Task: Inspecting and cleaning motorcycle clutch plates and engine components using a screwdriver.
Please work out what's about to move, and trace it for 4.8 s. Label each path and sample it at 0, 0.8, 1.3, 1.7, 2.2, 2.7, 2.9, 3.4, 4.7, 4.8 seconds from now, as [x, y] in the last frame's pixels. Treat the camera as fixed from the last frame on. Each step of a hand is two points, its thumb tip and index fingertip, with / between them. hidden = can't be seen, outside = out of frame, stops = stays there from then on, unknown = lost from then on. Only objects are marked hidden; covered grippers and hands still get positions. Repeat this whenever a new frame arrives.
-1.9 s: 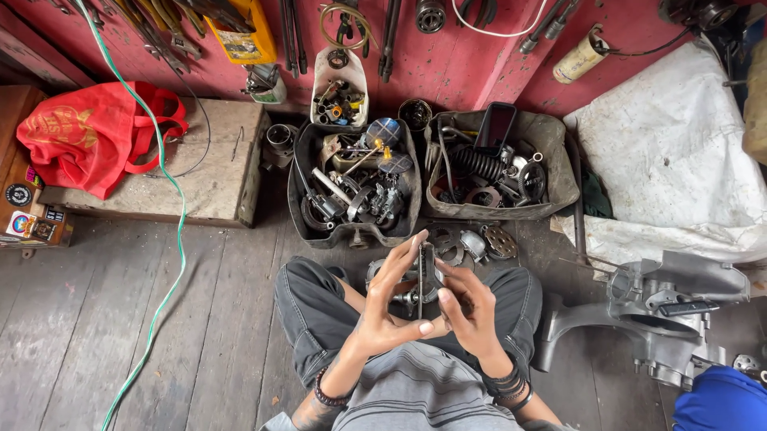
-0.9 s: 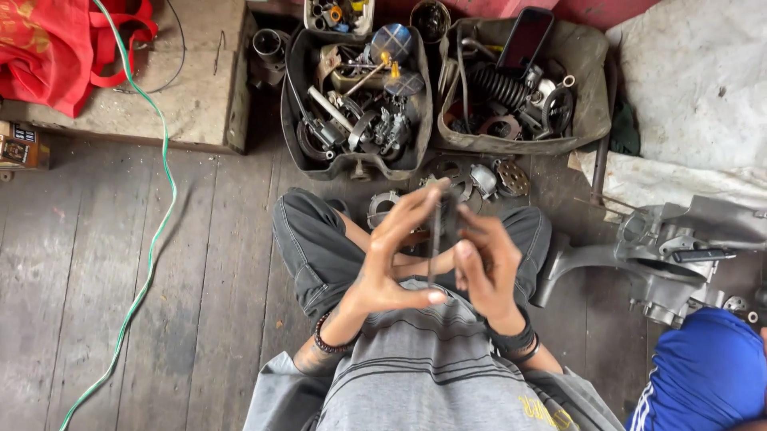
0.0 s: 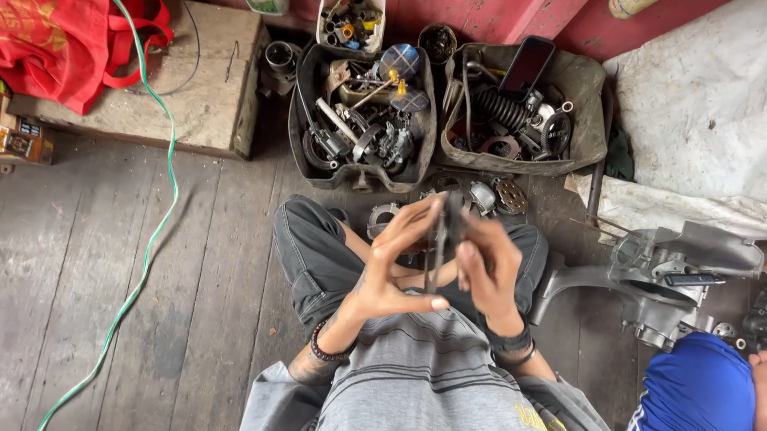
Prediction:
steel clutch plate ring: [434, 249] [430, 246] [438, 250] [433, 254] [436, 253] [444, 259] [434, 253] [440, 260] [432, 251] [445, 266]
small black wire brush: [454, 225] [451, 256] [458, 229] [445, 249] [454, 249] [467, 235] [449, 253] [461, 256] [447, 273] [466, 243]
left hand: [452, 307]/[440, 206] [445, 306]/[440, 195] [449, 315]/[446, 204] [453, 304]/[442, 202] [447, 315]/[445, 205] [452, 324]/[454, 211] [450, 300]/[442, 203] [451, 319]/[452, 210] [445, 315]/[443, 206] [454, 327]/[457, 220]
right hand: [470, 241]/[459, 218] [462, 273]/[454, 254] [472, 249]/[461, 227] [461, 273]/[451, 252] [465, 267]/[459, 247] [479, 257]/[468, 234] [461, 275]/[455, 255] [472, 278]/[466, 249] [452, 277]/[442, 273] [471, 252]/[466, 244]

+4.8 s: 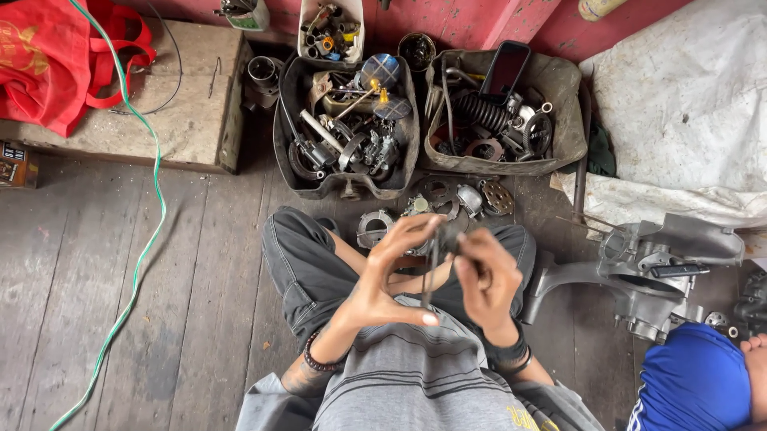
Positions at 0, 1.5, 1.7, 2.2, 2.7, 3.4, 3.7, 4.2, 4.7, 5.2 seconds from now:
steel clutch plate ring: [430, 268] [425, 256] [430, 262] [422, 254] [412, 248] [381, 236] [369, 240] [391, 247] [383, 247] [398, 255]
small black wire brush: [452, 244] [443, 264] [444, 245] [440, 264] [430, 269] [428, 291] [439, 272] [428, 264] [447, 263] [449, 261]
left hand: [442, 328]/[439, 222] [440, 319]/[433, 213] [437, 328]/[436, 218] [440, 308]/[430, 213] [432, 301]/[417, 200] [403, 288]/[365, 184] [400, 286]/[355, 182] [423, 308]/[385, 207] [407, 307]/[370, 214] [415, 316]/[393, 225]
right hand: [457, 253]/[451, 245] [448, 271]/[443, 267] [458, 254]/[449, 249] [444, 270]/[437, 266] [436, 275]/[430, 276] [430, 285]/[414, 281] [444, 276]/[432, 259] [429, 264]/[423, 253] [444, 260]/[439, 253] [450, 262]/[449, 255]

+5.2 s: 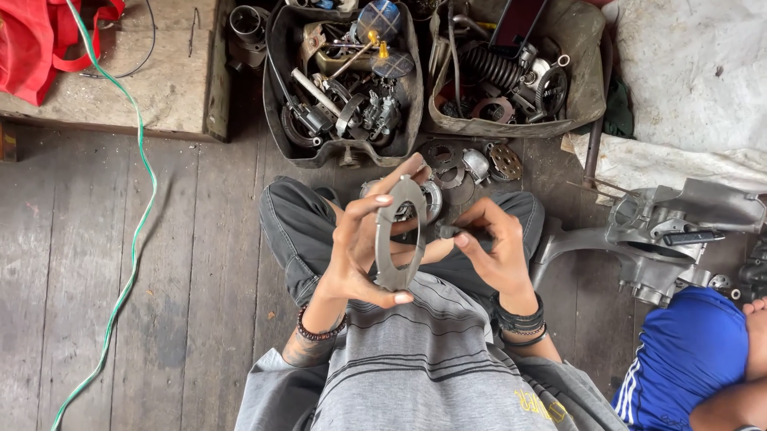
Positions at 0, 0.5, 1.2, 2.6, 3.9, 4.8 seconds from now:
steel clutch plate ring: [400, 235] [426, 247] [428, 263] [444, 249] [449, 249] [454, 249]
small black wire brush: [455, 233] [452, 240] [454, 245] [463, 221] [467, 205] [469, 217]
left hand: [418, 299]/[394, 203] [431, 319]/[436, 223] [427, 328]/[439, 241] [453, 313]/[461, 227] [459, 312]/[470, 235] [464, 316]/[475, 232]
right hand: [456, 236]/[456, 227] [446, 248]/[460, 224] [450, 263]/[460, 227] [479, 227]/[477, 204] [472, 218]/[472, 203] [478, 228]/[479, 209]

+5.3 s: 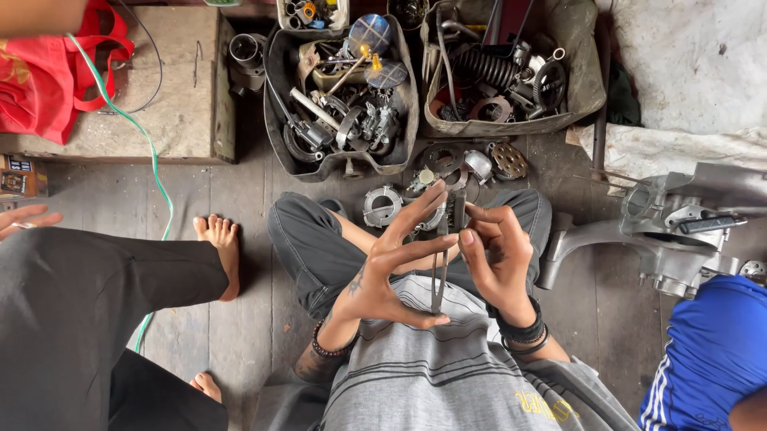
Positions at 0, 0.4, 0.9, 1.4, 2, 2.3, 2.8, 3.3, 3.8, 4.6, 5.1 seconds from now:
steel clutch plate ring: [440, 255] [439, 252] [429, 248] [423, 246] [433, 246] [435, 250] [424, 247] [428, 249] [413, 232] [402, 225] [418, 228]
small black wire brush: [458, 215] [457, 216] [449, 218] [438, 231] [450, 224] [456, 227] [446, 256] [447, 251] [442, 278] [438, 266] [450, 234]
left hand: [453, 323]/[457, 237] [454, 317]/[456, 230] [445, 308]/[446, 225] [444, 302]/[432, 204] [452, 304]/[440, 203] [451, 309]/[443, 205] [438, 310]/[434, 194] [435, 312]/[438, 192] [428, 290]/[416, 177] [430, 277]/[397, 168] [447, 286]/[420, 186]
right hand: [469, 227]/[467, 207] [468, 225]/[466, 209] [461, 227]/[459, 211] [447, 249]/[445, 237] [460, 237]/[461, 220] [464, 238]/[467, 223] [443, 264]/[448, 249] [453, 261]/[455, 243] [440, 280]/[436, 263] [439, 271]/[432, 256] [460, 241]/[451, 233]

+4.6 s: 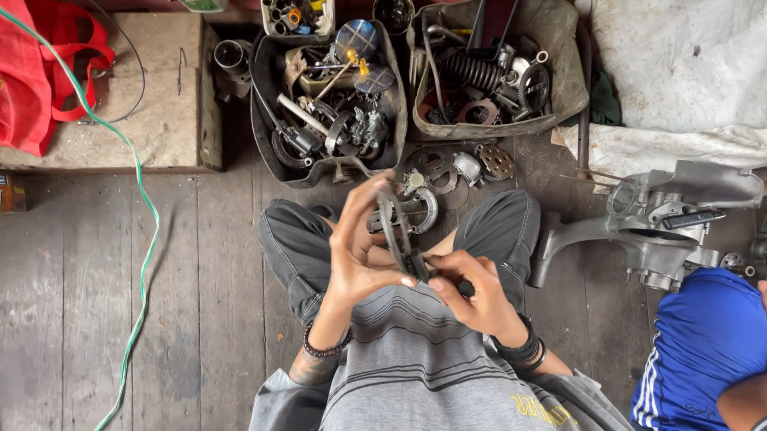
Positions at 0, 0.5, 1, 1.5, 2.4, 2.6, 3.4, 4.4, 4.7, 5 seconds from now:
steel clutch plate ring: [394, 232] [410, 235] [384, 235] [397, 231] [476, 244] [462, 244] [421, 243] [411, 254] stops
small black wire brush: [431, 272] [442, 239] [441, 251] [432, 252] [474, 263] [465, 255] [427, 240] [442, 236] stops
left hand: [424, 282]/[388, 176] [441, 290]/[411, 193] [417, 286]/[370, 193] [378, 245]/[403, 200] [464, 262]/[488, 231] [447, 254]/[469, 224] [401, 264]/[425, 210] [430, 290]/[430, 233] [429, 292]/[433, 245] [428, 294]/[419, 222]
right hand: [432, 276]/[425, 262] [452, 246]/[443, 238] [436, 252]/[426, 238] [434, 257]/[437, 241] [473, 270]/[496, 260] [465, 267]/[485, 254] [429, 256]/[431, 252] [448, 249]/[443, 255] [442, 249]/[442, 257] [443, 244]/[440, 249]

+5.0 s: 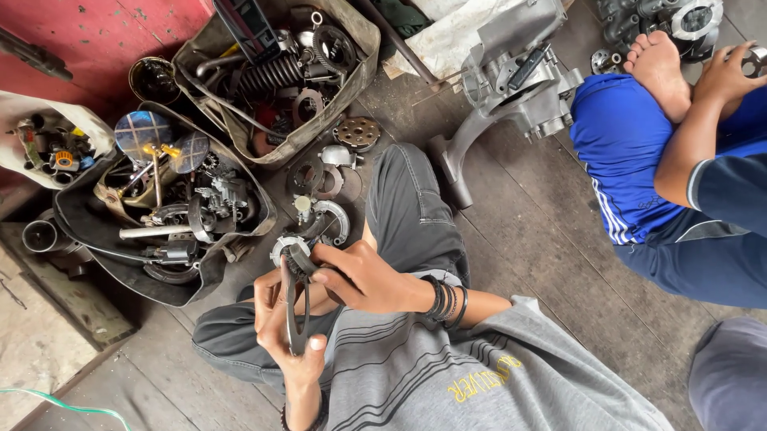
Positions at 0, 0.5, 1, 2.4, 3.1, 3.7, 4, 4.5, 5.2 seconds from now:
steel clutch plate ring: [295, 305] [284, 307] [188, 355] [263, 302] [286, 297] [290, 289] [271, 286] [253, 298] [249, 299]
small black wire brush: [309, 267] [299, 284] [365, 201] hidden [318, 194] stops
dark-handled screwdriver: hidden hidden hidden hidden [389, 264] [390, 255] [384, 199] [342, 134] [344, 131]
left hand: [328, 335]/[292, 263] [303, 331]/[297, 269] [166, 377]/[140, 339] [234, 332]/[241, 264] [257, 340]/[277, 241] [275, 326]/[289, 234] [247, 308]/[260, 235] [232, 305]/[231, 264] [229, 310]/[232, 260]
right hand: [316, 274]/[321, 276] [314, 298]/[323, 291] [357, 176]/[356, 175] [351, 199]/[353, 193] [352, 270]/[339, 251] [340, 247]/[340, 243] [340, 175]/[344, 179] [329, 132]/[321, 113] [327, 127]/[317, 112]

